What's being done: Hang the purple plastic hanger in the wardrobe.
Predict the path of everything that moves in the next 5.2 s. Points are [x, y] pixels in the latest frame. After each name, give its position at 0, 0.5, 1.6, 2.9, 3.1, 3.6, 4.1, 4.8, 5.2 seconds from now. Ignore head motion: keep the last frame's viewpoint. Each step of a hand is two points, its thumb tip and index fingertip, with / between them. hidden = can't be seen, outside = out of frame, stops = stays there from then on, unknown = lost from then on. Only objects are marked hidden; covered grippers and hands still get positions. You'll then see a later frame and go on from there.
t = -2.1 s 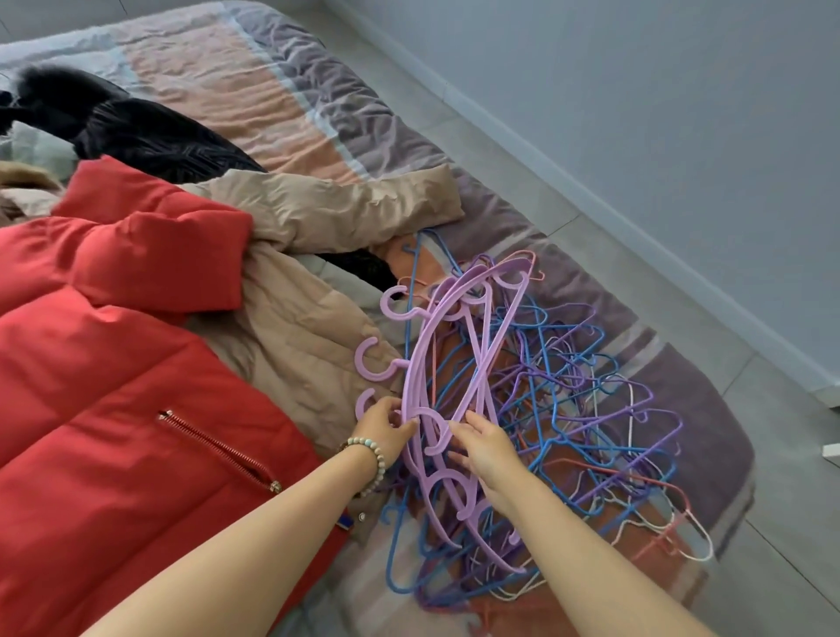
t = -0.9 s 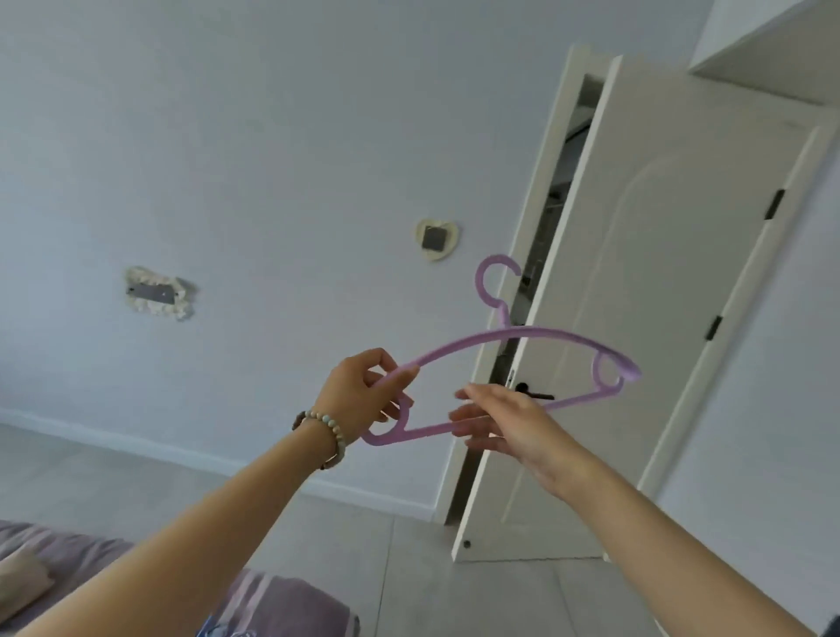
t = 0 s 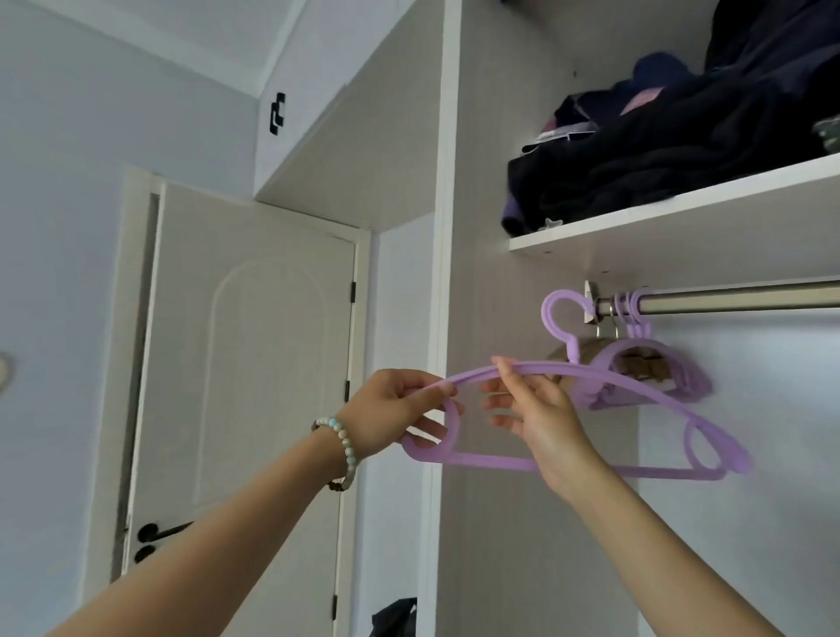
light purple plastic hanger: [577, 410] [685, 363] [657, 367] hidden hidden hidden hidden hidden hidden
left hand: [450, 385]/[461, 399] [604, 359]/[610, 360] [584, 334]/[579, 332] unknown
right hand: [499, 365]/[488, 368] [635, 333]/[661, 317] [645, 329]/[657, 313] outside unknown

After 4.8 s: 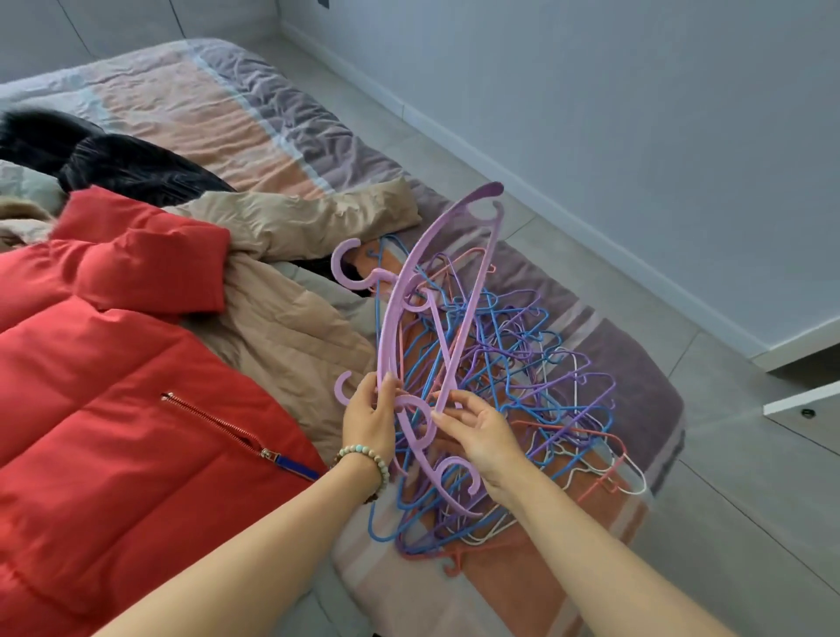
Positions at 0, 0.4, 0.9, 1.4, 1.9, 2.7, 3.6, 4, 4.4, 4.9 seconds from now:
light purple plastic hanger: [437, 309] outside hidden hidden hidden hidden hidden hidden hidden hidden
left hand: [391, 372]/[405, 390] [672, 180]/[636, 249] unknown
right hand: [434, 420]/[434, 403] [782, 248]/[809, 235] unknown

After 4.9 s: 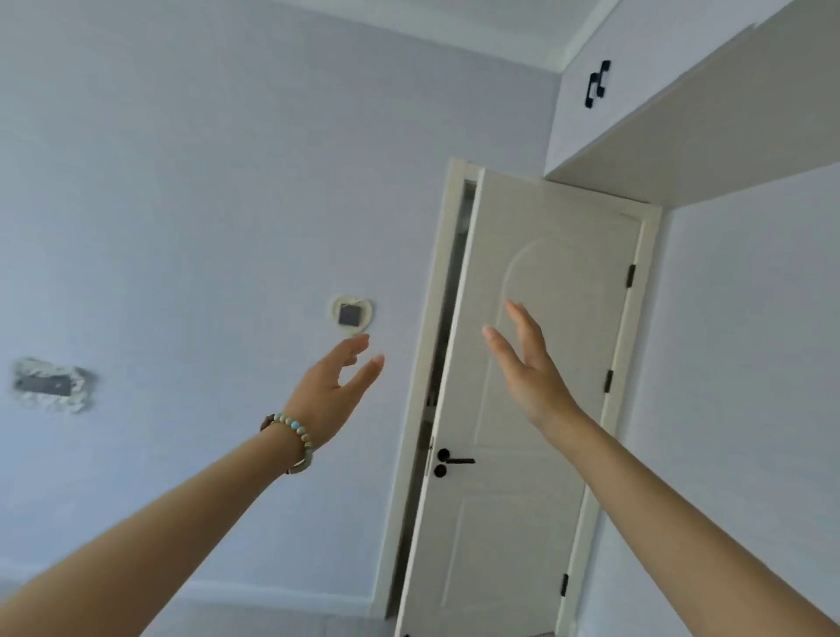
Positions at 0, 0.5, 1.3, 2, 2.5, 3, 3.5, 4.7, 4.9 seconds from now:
light purple plastic hanger: outside outside outside outside [82, 574] [371, 454] outside outside outside
left hand: [381, 353]/[373, 333] outside outside outside outside [314, 441]/[313, 467] [822, 450]/[808, 488] outside outside
right hand: [489, 324]/[505, 291] [36, 581]/[93, 521] outside outside outside [354, 432]/[351, 435] outside outside outside

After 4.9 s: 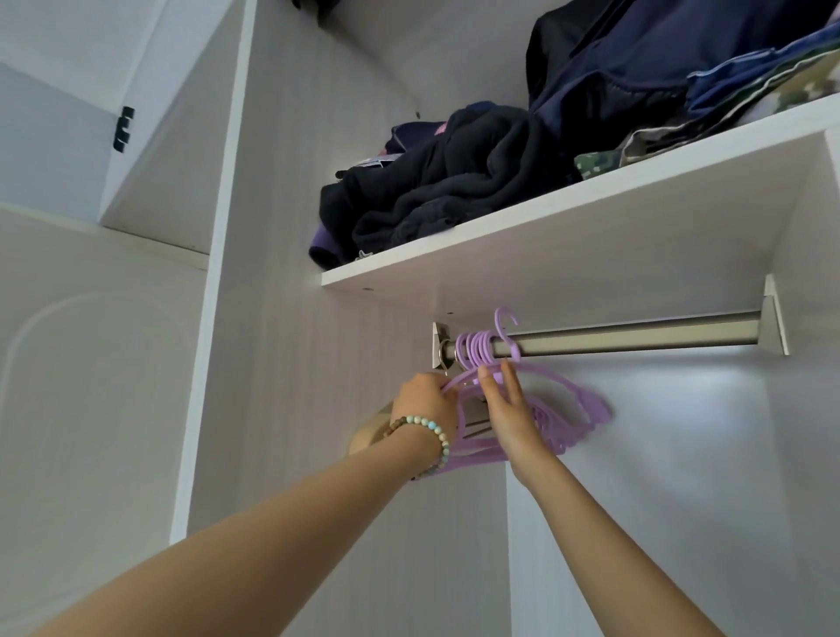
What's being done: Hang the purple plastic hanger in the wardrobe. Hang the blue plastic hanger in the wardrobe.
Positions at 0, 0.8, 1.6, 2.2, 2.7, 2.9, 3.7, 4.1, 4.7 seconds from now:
light purple plastic hanger: [512, 405] [502, 423] stops
left hand: [450, 382]/[459, 396] [308, 352]/[319, 353] unknown
right hand: [479, 364]/[501, 352] [407, 350]/[421, 328] unknown

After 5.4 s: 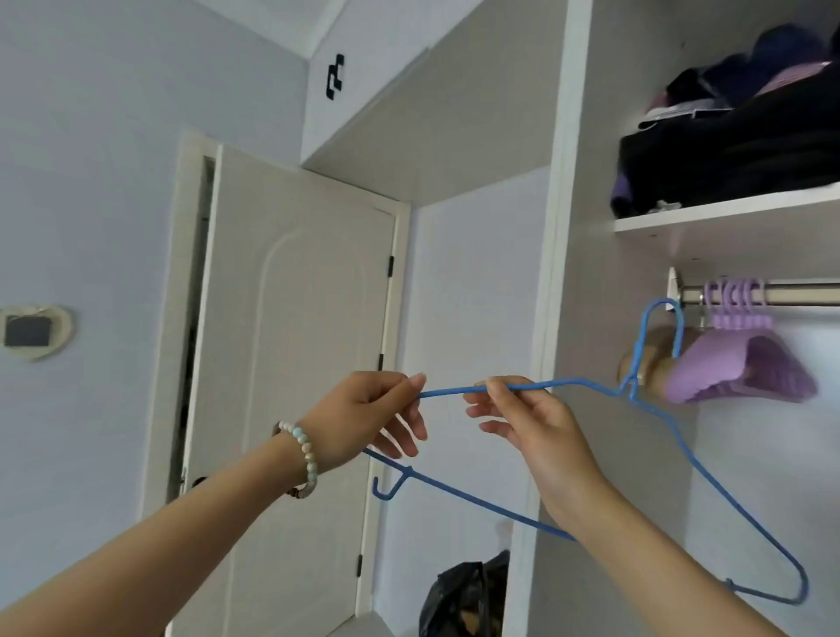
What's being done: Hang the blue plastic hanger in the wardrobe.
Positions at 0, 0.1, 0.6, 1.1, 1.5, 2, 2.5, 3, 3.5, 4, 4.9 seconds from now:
thin blue hanger: [604, 462] [672, 455] [783, 371] [770, 370] [753, 372] [745, 381] [740, 399] stops
left hand: [421, 373]/[412, 417] [493, 364]/[487, 408] [696, 341]/[725, 369] [742, 375]/[748, 372] [740, 405]/[733, 385] [730, 398]/[724, 384] [696, 402]/[688, 391] [363, 348]/[362, 332] outside unknown
right hand: [490, 382]/[474, 389] [558, 373]/[541, 382] [723, 336]/[748, 322] [753, 346]/[756, 331] [747, 362]/[762, 336] [735, 366]/[750, 345] [728, 370]/[746, 357] [458, 320]/[489, 281] outside unknown

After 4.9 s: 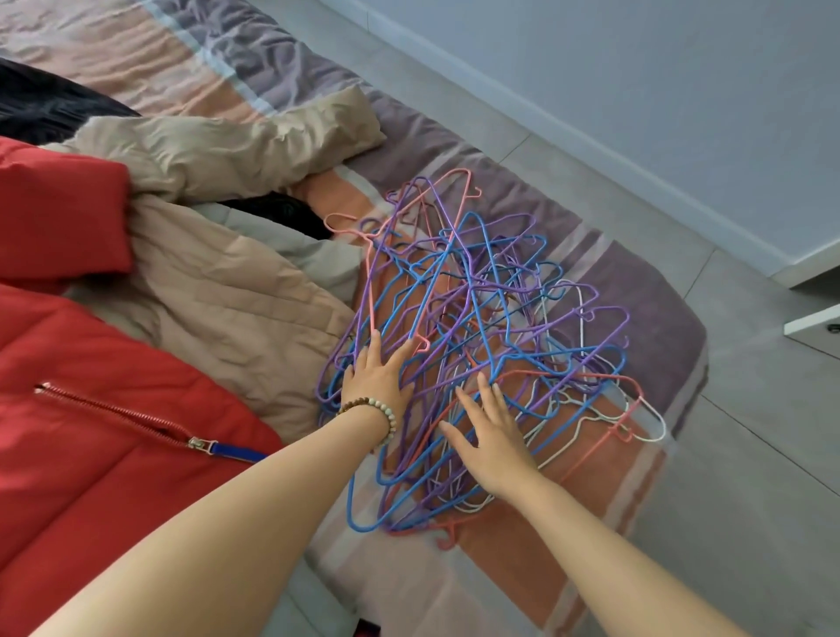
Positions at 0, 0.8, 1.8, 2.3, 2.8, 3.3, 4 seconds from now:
thin dark purple hanger: [411, 302] outside hidden hidden hidden hidden hidden
left hand: [412, 382]/[412, 334] [512, 29]/[555, 77] unknown
right hand: [441, 422]/[457, 381] [608, 236]/[606, 192] unknown

